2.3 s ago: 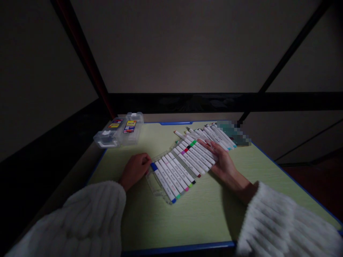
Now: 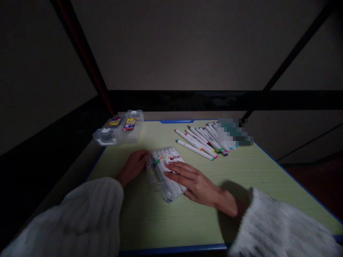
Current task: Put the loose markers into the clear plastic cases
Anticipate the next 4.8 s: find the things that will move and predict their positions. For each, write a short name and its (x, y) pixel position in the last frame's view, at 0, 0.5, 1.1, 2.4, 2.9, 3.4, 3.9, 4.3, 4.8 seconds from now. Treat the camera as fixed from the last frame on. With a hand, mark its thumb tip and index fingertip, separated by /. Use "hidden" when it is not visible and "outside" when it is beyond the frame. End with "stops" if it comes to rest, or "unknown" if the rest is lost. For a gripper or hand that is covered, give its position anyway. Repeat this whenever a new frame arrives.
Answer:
clear case filled with markers: (167, 173) (167, 174) (167, 174) (169, 169) (173, 165) (175, 161) stops
left hand: (150, 157)/(149, 163) (149, 157)/(151, 160) (150, 159)/(152, 163) (150, 159)/(152, 161) (154, 161)/(157, 151) (155, 159)/(157, 152) (156, 156)/(155, 148) (156, 157)/(151, 149) (156, 157)/(158, 143)
right hand: (184, 185)/(165, 176) (175, 200)/(163, 180) (174, 207)/(162, 184) (180, 198)/(173, 177) (187, 191)/(178, 167) (195, 184)/(188, 159) (199, 175)/(195, 154) (199, 167)/(194, 153) (194, 164)/(194, 149)

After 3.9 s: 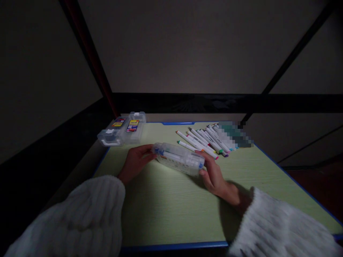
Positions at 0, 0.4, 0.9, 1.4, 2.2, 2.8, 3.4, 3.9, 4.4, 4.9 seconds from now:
left hand: (159, 155)/(157, 148) (159, 157)/(154, 149) (159, 156)/(160, 143) (157, 157)/(160, 147) (158, 157)/(162, 148) stops
right hand: (200, 173)/(196, 153) (200, 166)/(195, 152) (195, 163)/(195, 149) stops

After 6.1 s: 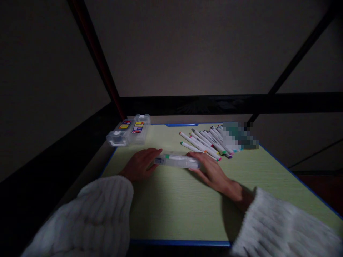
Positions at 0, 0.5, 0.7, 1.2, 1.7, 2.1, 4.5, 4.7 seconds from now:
clear case filled with markers: (177, 161) (175, 161) (171, 162) (152, 164) (134, 163) (128, 161) (124, 156) (124, 156)
left hand: (156, 163)/(162, 152) (160, 169)/(166, 161) (162, 171)/(169, 162) (141, 173)/(153, 162) (119, 173)/(131, 160) (111, 172)/(124, 160) (196, 147)/(198, 145) (196, 148)/(199, 147)
right hand: (191, 170)/(188, 156) (188, 172)/(181, 162) (185, 174)/(178, 164) (165, 179)/(157, 169) (150, 174)/(138, 164) (145, 172)/(132, 164) unknown

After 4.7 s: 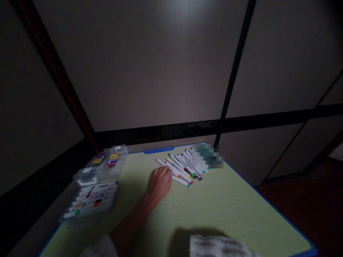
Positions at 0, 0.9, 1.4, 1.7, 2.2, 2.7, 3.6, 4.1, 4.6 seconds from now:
left hand: (170, 176)/(173, 175) (124, 165)/(118, 158) (121, 167)/(114, 162) (122, 167)/(114, 163) (122, 167)/(116, 162) (146, 167)/(141, 153) (183, 188)/(177, 172) (188, 195)/(183, 175) (185, 194)/(180, 173)

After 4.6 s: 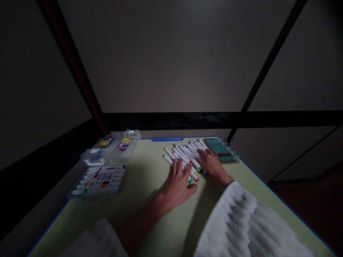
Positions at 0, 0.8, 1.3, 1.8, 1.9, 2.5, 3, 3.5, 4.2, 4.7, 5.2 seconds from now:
clear latched box with yellow label: (125, 146) (125, 146) (125, 146) (125, 146) (125, 146) (125, 146) (125, 146) (126, 142) (129, 137) (136, 130) (157, 115)
left hand: (196, 186)/(192, 165) (184, 177)/(181, 158) (184, 177)/(181, 156) (183, 175)/(180, 157) (183, 174)/(179, 156) (149, 148)/(140, 136) (133, 151)/(124, 141) (131, 152)/(122, 144) (131, 148)/(123, 139) (136, 146)/(131, 134) (150, 148)/(149, 130)
right hand: (197, 158)/(198, 150) (188, 161)/(189, 152) (190, 159)/(191, 151) (190, 159)/(192, 152) (190, 159)/(192, 152) (190, 160)/(191, 151) (189, 161)/(190, 151) (188, 162)/(189, 152) (189, 161)/(189, 151) (189, 161)/(188, 151) (190, 154)/(190, 143)

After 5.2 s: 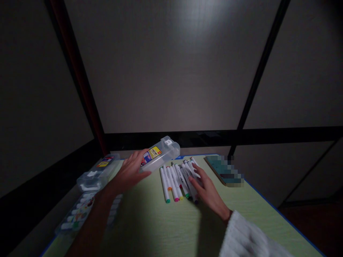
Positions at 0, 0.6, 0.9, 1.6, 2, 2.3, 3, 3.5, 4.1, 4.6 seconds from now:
clear latched box with yellow label: (153, 157) (169, 167) (172, 171) (167, 177) (166, 184) (166, 184) (161, 188) (157, 190) (158, 195) (158, 196)
left hand: (149, 171)/(149, 151) (161, 183)/(165, 160) (160, 186)/(167, 163) (157, 192)/(177, 167) (169, 203)/(187, 173) (174, 203)/(188, 175) (165, 205)/(183, 181) (157, 204)/(180, 187) (156, 204)/(179, 190) (158, 203)/(179, 191)
right hand: (191, 177)/(190, 164) (200, 166)/(195, 159) (198, 170)/(193, 160) (191, 177)/(194, 160) (186, 186)/(184, 166) (186, 185)/(184, 166) (180, 192)/(180, 170) (176, 198)/(177, 171) (174, 201)/(175, 171) (173, 203)/(175, 172)

